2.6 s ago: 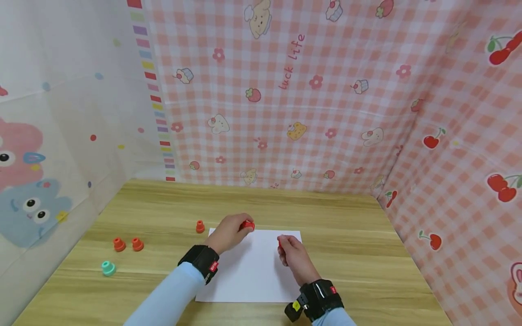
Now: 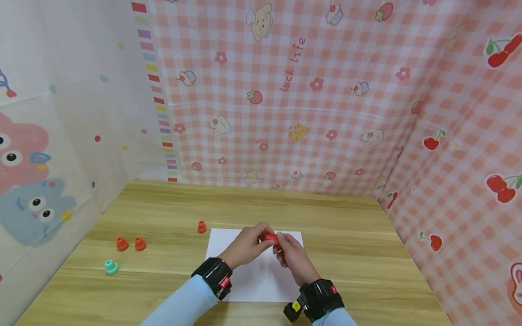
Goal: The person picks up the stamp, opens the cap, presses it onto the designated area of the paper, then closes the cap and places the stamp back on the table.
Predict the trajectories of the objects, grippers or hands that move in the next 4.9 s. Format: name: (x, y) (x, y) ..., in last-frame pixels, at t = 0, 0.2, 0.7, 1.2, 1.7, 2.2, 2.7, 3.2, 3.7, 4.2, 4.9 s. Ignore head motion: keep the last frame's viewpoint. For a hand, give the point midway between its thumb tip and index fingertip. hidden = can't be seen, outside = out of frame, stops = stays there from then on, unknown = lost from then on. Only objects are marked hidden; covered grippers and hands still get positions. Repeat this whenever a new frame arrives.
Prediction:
small red stamp: (271, 238) (270, 237) (258, 230) (246, 223) (229, 214) (208, 209) (191, 212) (191, 228) (196, 235) (198, 241) (198, 241)
left hand: (273, 237) (271, 235) (259, 227) (247, 221) (232, 212) (213, 208) (199, 212) (199, 230) (203, 238) (202, 227) (163, 225)
right hand: (273, 232) (274, 232) (275, 232) (276, 233) (273, 243) (281, 255) (283, 257) stops

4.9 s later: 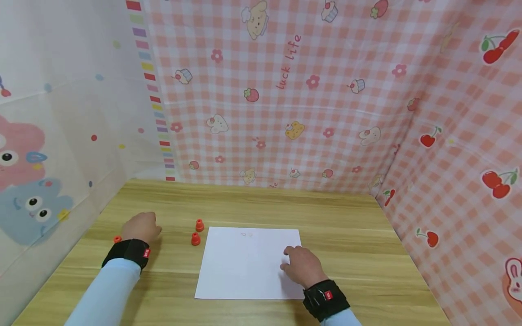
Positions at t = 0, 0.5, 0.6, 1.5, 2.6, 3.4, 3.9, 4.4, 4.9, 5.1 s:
small red stamp: hidden hidden hidden hidden hidden (214, 232) (232, 235) (247, 238) (257, 242) (261, 243)
left hand: (160, 224) (149, 235) (148, 234) (150, 230) (190, 222) (217, 229) (234, 232) (248, 235) (258, 239) (262, 241)
right hand: (281, 256) (281, 256) (281, 256) (281, 257) (281, 256) (281, 253) (280, 250) (276, 245) (272, 241) (272, 239)

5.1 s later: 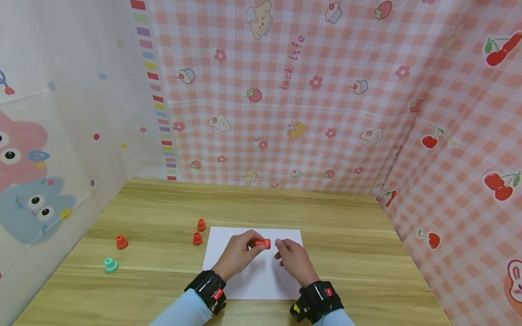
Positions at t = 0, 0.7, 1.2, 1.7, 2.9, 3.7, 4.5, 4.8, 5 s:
small red stamp: (263, 244) (266, 247) (266, 245) (266, 243) (246, 227) (238, 224) (238, 230) stops
left hand: (264, 241) (269, 244) (269, 243) (268, 241) (250, 225) (240, 223) (238, 228) stops

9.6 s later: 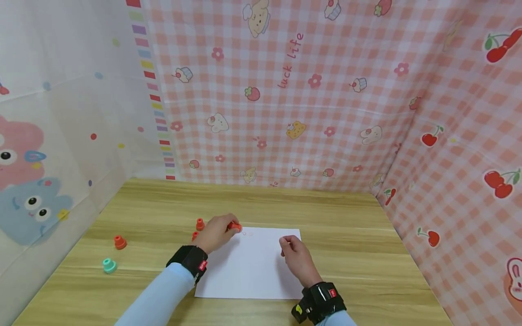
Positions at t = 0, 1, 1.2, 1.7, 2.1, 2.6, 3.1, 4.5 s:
small red stamp: (236, 227) (255, 237) (259, 239) (266, 241) (269, 242) (271, 240) (267, 240) (227, 236)
left hand: (239, 226) (256, 235) (260, 236) (268, 239) (270, 240) (273, 238) (270, 237) (231, 234)

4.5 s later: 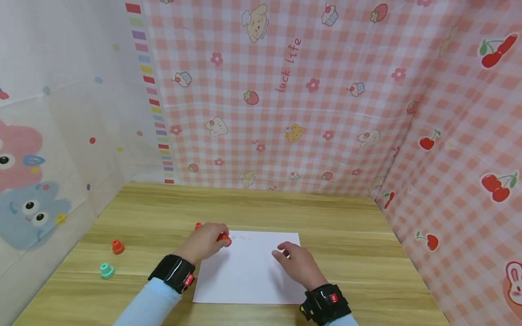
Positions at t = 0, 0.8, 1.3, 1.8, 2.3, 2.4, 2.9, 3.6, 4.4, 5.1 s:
small red stamp: (226, 240) hidden hidden hidden (190, 261) stops
left hand: (230, 238) (199, 246) (196, 250) (195, 254) (197, 251) (196, 248) (176, 237) (136, 245) unknown
right hand: (273, 247) (280, 259) stops

